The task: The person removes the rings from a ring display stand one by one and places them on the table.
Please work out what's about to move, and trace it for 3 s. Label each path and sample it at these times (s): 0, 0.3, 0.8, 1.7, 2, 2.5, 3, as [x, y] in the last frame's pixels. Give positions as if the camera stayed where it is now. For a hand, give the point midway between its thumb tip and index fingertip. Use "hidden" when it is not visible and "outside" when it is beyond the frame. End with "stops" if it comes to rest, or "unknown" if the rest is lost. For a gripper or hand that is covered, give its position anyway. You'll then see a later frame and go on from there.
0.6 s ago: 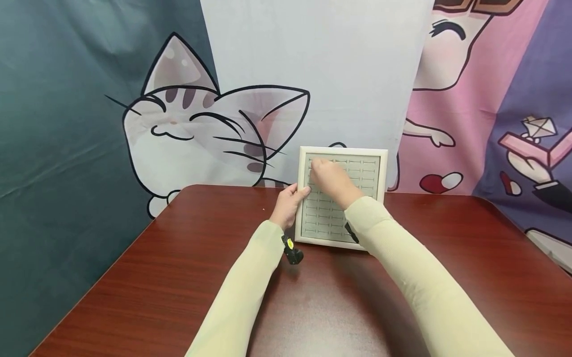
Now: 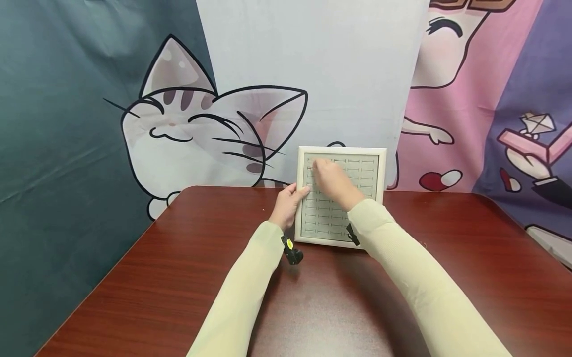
small gold ring: hidden [316, 168] [338, 159] [392, 204] [409, 220] [431, 245] [434, 264]
right hand: [313, 166] [315, 167] [337, 162] [395, 208] [414, 225] [438, 250] [439, 269]

